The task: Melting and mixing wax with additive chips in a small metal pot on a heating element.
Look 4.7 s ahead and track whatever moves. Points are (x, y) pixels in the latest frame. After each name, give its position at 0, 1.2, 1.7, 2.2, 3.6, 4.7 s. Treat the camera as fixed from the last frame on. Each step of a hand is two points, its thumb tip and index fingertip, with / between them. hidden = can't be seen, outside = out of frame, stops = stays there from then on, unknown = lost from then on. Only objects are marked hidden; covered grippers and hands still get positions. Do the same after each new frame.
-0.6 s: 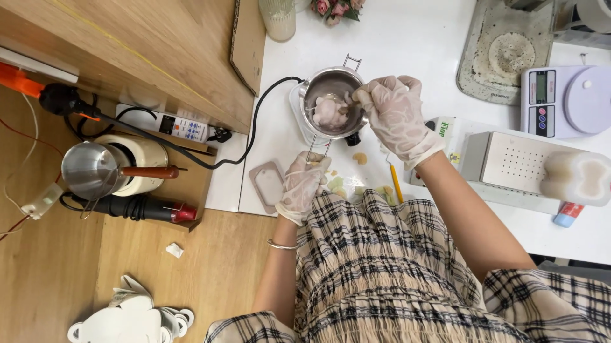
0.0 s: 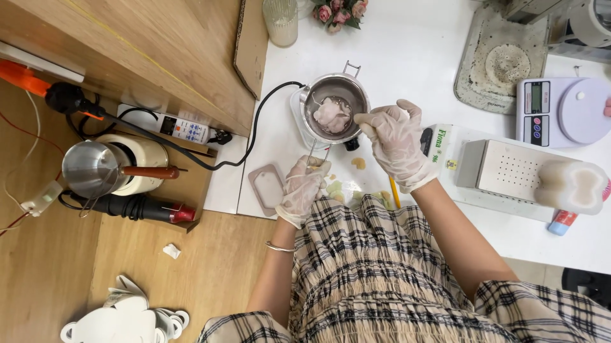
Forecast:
thin metal stirring tool: (351, 118) (338, 112) (338, 108) (340, 106) (338, 112) (337, 113)
right hand: (362, 123)/(358, 118) (351, 106)/(346, 107) (354, 97)/(347, 101) (350, 99)/(348, 100) stops

